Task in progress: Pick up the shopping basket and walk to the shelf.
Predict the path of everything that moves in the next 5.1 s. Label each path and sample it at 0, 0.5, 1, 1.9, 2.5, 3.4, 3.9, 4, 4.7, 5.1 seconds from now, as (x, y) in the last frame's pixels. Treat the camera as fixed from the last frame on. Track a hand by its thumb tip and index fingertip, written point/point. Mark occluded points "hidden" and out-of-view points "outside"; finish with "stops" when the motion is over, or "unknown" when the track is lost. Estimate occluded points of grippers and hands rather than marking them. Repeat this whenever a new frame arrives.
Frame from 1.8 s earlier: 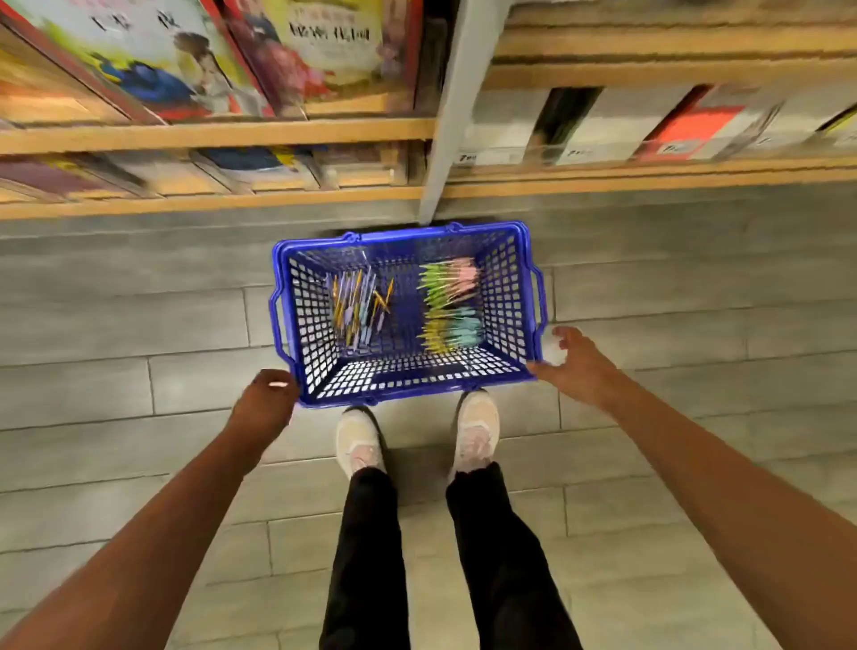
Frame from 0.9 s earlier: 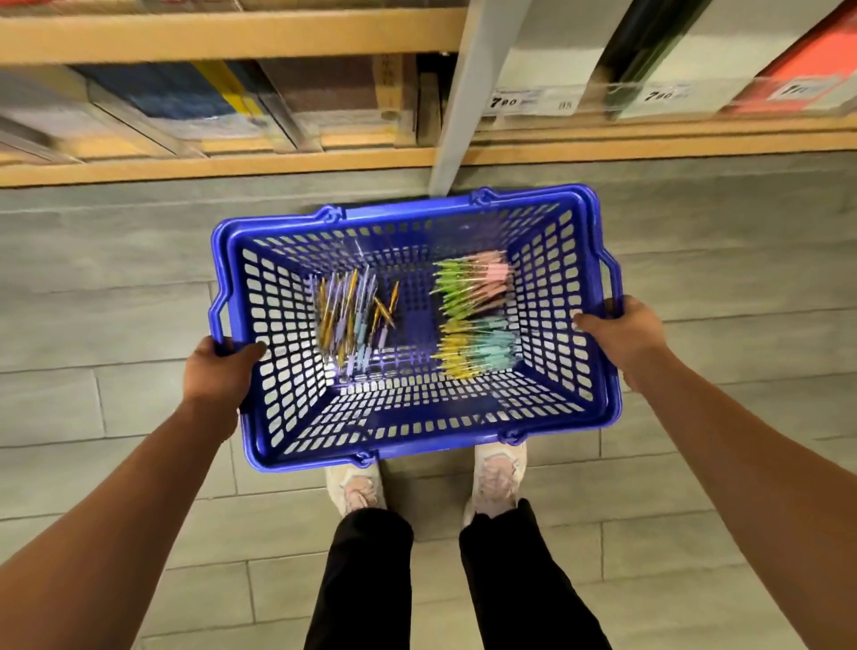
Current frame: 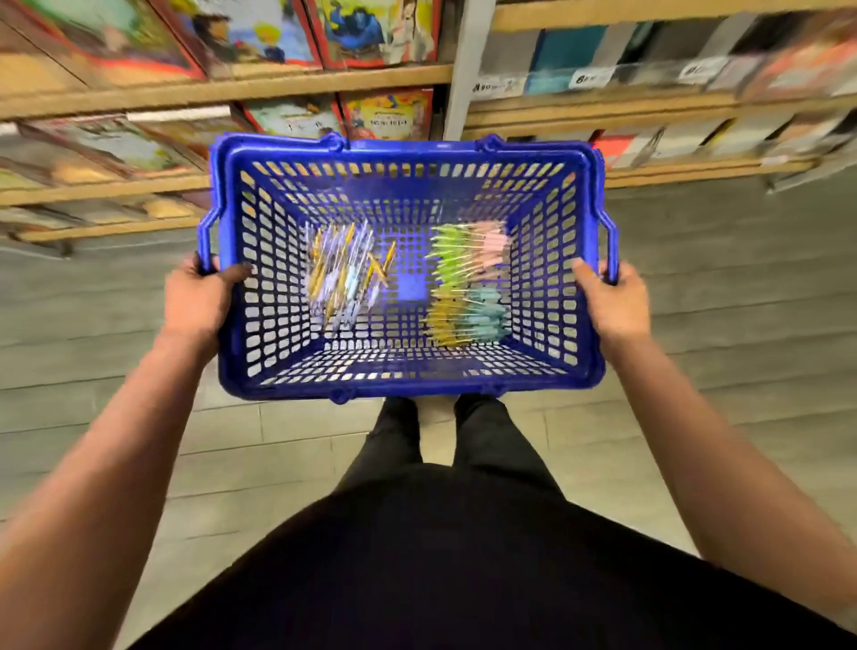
blue shopping basket: (408, 268) (508, 310) (838, 418) outside outside outside outside outside outside outside
left hand: (250, 269)/(234, 263) (327, 204)/(331, 209) (752, 200)/(756, 204) outside outside outside outside outside outside outside
right hand: (572, 262)/(584, 271) (754, 365)/(719, 378) outside outside outside outside outside outside outside outside

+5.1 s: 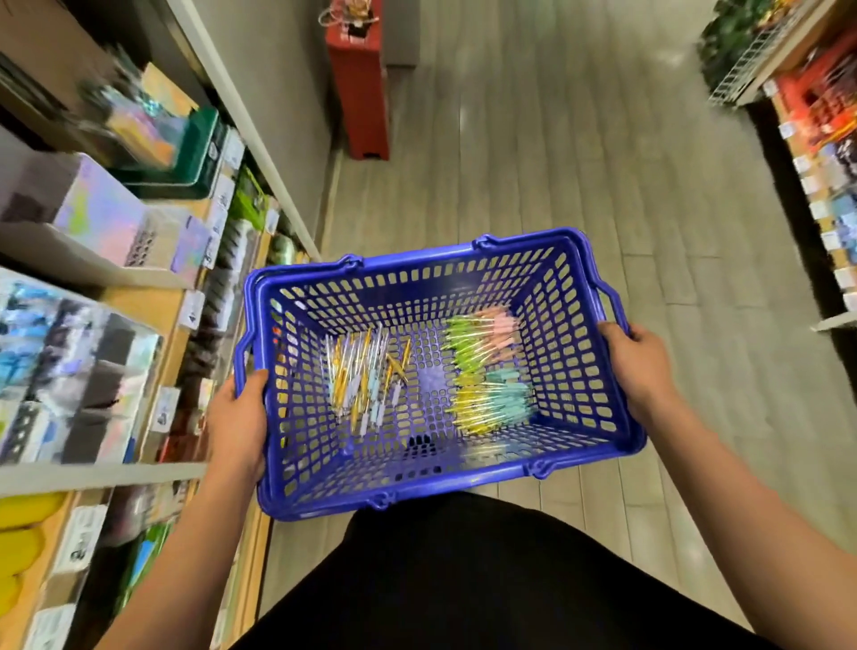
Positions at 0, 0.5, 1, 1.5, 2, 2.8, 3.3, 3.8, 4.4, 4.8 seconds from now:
blue shopping basket: (437, 375) (370, 267) (338, 261) (322, 294) (306, 333) (324, 377) (320, 385) (322, 389) stops
left hand: (262, 364)/(269, 370) (220, 302)/(228, 297) (260, 373)/(268, 372) (272, 416)/(284, 417) (264, 436)/(268, 440) (306, 449)/(308, 452) (302, 456)/(305, 459) (304, 457)/(306, 464) (307, 454)/(308, 469) (329, 400)/(334, 398)
right hand: (595, 313)/(596, 324) (476, 161)/(474, 170) (358, 130)/(360, 139) (321, 164)/(325, 172) (306, 232)/(312, 228) (328, 307)/(330, 303) (324, 321)/(328, 318) (325, 326)/(329, 322) (318, 323)/(326, 312) (332, 352)/(333, 354)

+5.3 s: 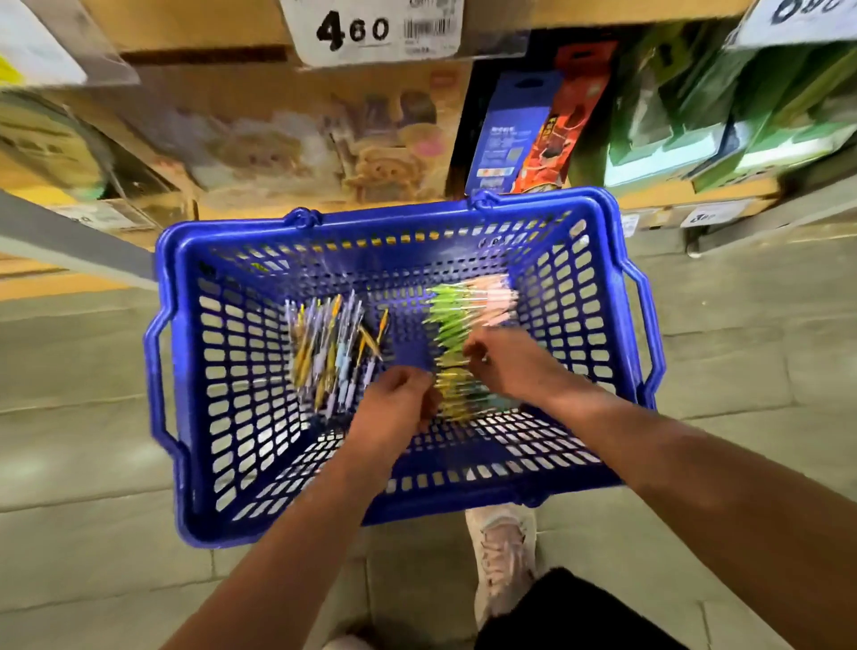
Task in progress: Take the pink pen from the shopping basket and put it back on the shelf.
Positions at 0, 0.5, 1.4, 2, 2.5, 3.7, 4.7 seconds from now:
bunch of pink and green pens: hidden hidden (386, 334) (383, 345) (378, 345) (362, 342) (360, 356)
left hand: (424, 375)/(434, 387) (399, 345)/(409, 358) (389, 319)/(393, 322) (388, 316)/(392, 320) (377, 312)/(384, 317) (363, 304)/(374, 308) (381, 326)/(387, 329)
right hand: (475, 360)/(463, 353) (477, 300)/(467, 292) (423, 331)/(422, 321) (465, 308)/(461, 297) (420, 315)/(421, 315) (376, 344)/(375, 343) (488, 304)/(473, 302)

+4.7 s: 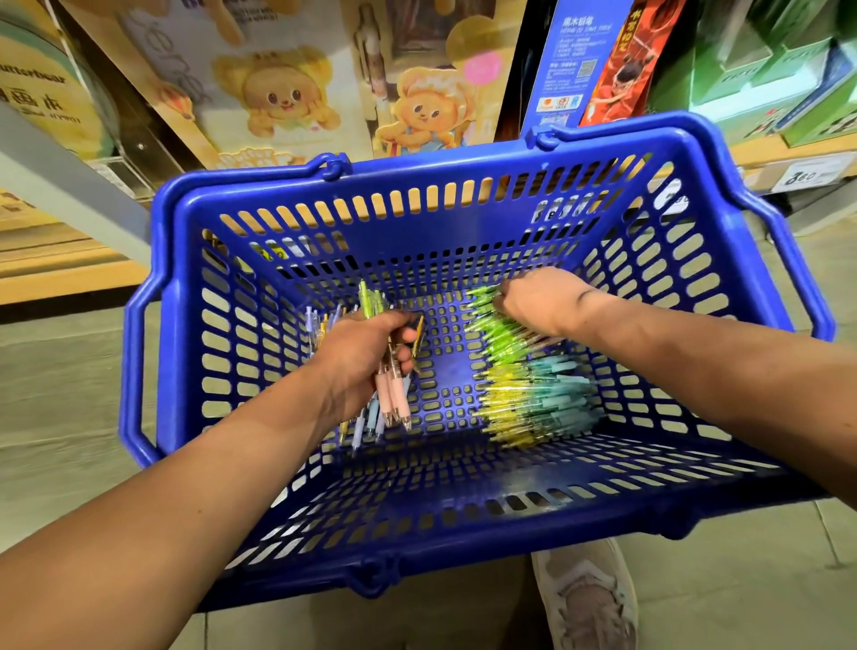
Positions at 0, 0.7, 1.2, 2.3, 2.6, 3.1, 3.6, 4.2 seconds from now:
left hand: (408, 316)/(416, 324) (397, 300)/(404, 318) (390, 299)/(390, 318) (386, 292)/(384, 306) (384, 299)/(383, 314) (391, 314)/(377, 321) (387, 309)/(382, 314) (381, 302)/(387, 311)
right hand: (532, 299)/(513, 299) (401, 335)/(398, 338) (540, 340)/(513, 324) (402, 330)/(409, 318) (391, 318)/(395, 332) (530, 323)/(515, 325) (520, 329)/(513, 322) (392, 328)/(387, 329)

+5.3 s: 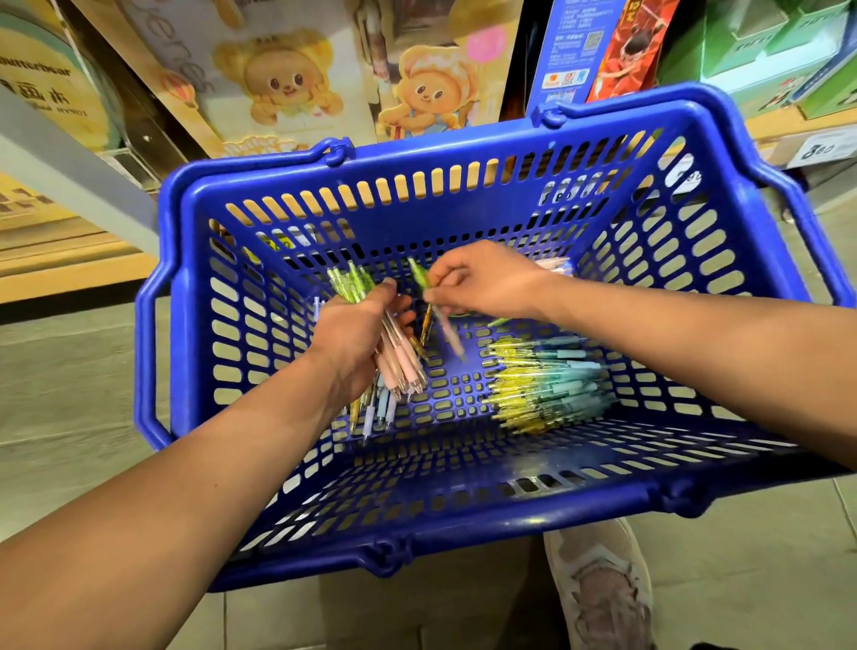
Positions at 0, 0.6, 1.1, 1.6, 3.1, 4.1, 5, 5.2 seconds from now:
bunch of pink and green pens: (382, 332) (381, 331) (382, 339) (374, 339) (387, 328) (368, 424) hidden hidden
left hand: (395, 283)/(400, 299) (407, 287)/(410, 303) (408, 308)/(409, 316) (395, 302)/(399, 312) (412, 291)/(406, 304) (407, 292)/(432, 312) unknown
right hand: (424, 299)/(428, 298) (431, 295)/(411, 293) (536, 297)/(507, 288) (491, 314)/(469, 305) (551, 306)/(540, 312) (508, 285)/(477, 279) unknown

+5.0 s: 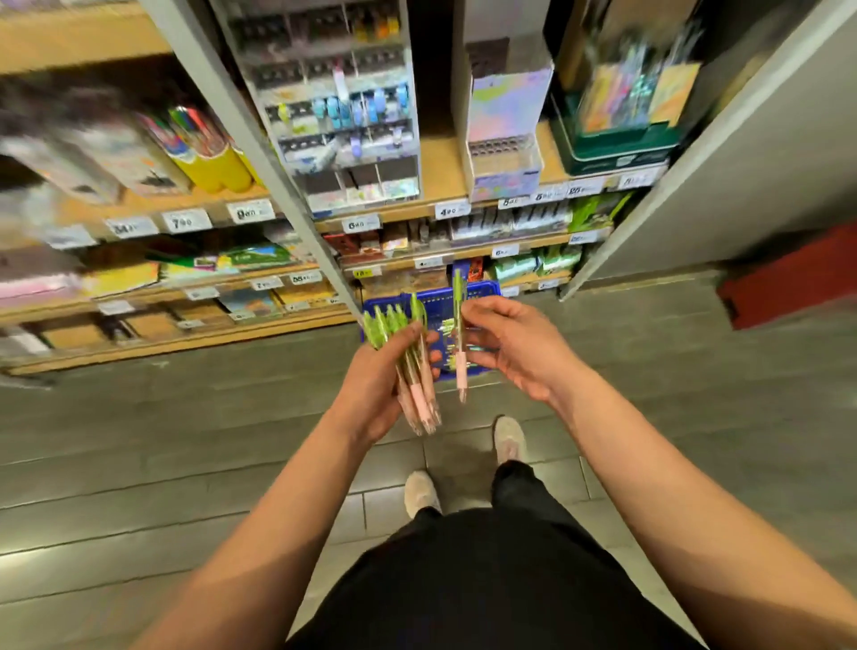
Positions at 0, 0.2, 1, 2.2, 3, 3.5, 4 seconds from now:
bunch of pink and green pens: (406, 369) (447, 327) (482, 207) (457, 143) (456, 132) stops
pink pen with green top: (459, 335) (515, 296) (536, 180) (488, 17) (470, 46) stops
pink pen with green top: hidden hidden hidden hidden hidden (484, 71) (484, 20)
left hand: (421, 329)/(432, 335) (466, 289)/(478, 297) (502, 171)/(499, 174) (470, 113)/(472, 117) (469, 101)/(469, 114) (469, 100)/(470, 108) (468, 99)/(467, 117)
right hand: (463, 313)/(459, 312) (514, 274)/(508, 273) (534, 160)/(528, 162) (496, 13)/(496, 13) (473, 44)/(476, 62) (496, 42)/(496, 43) outside/(493, 1)

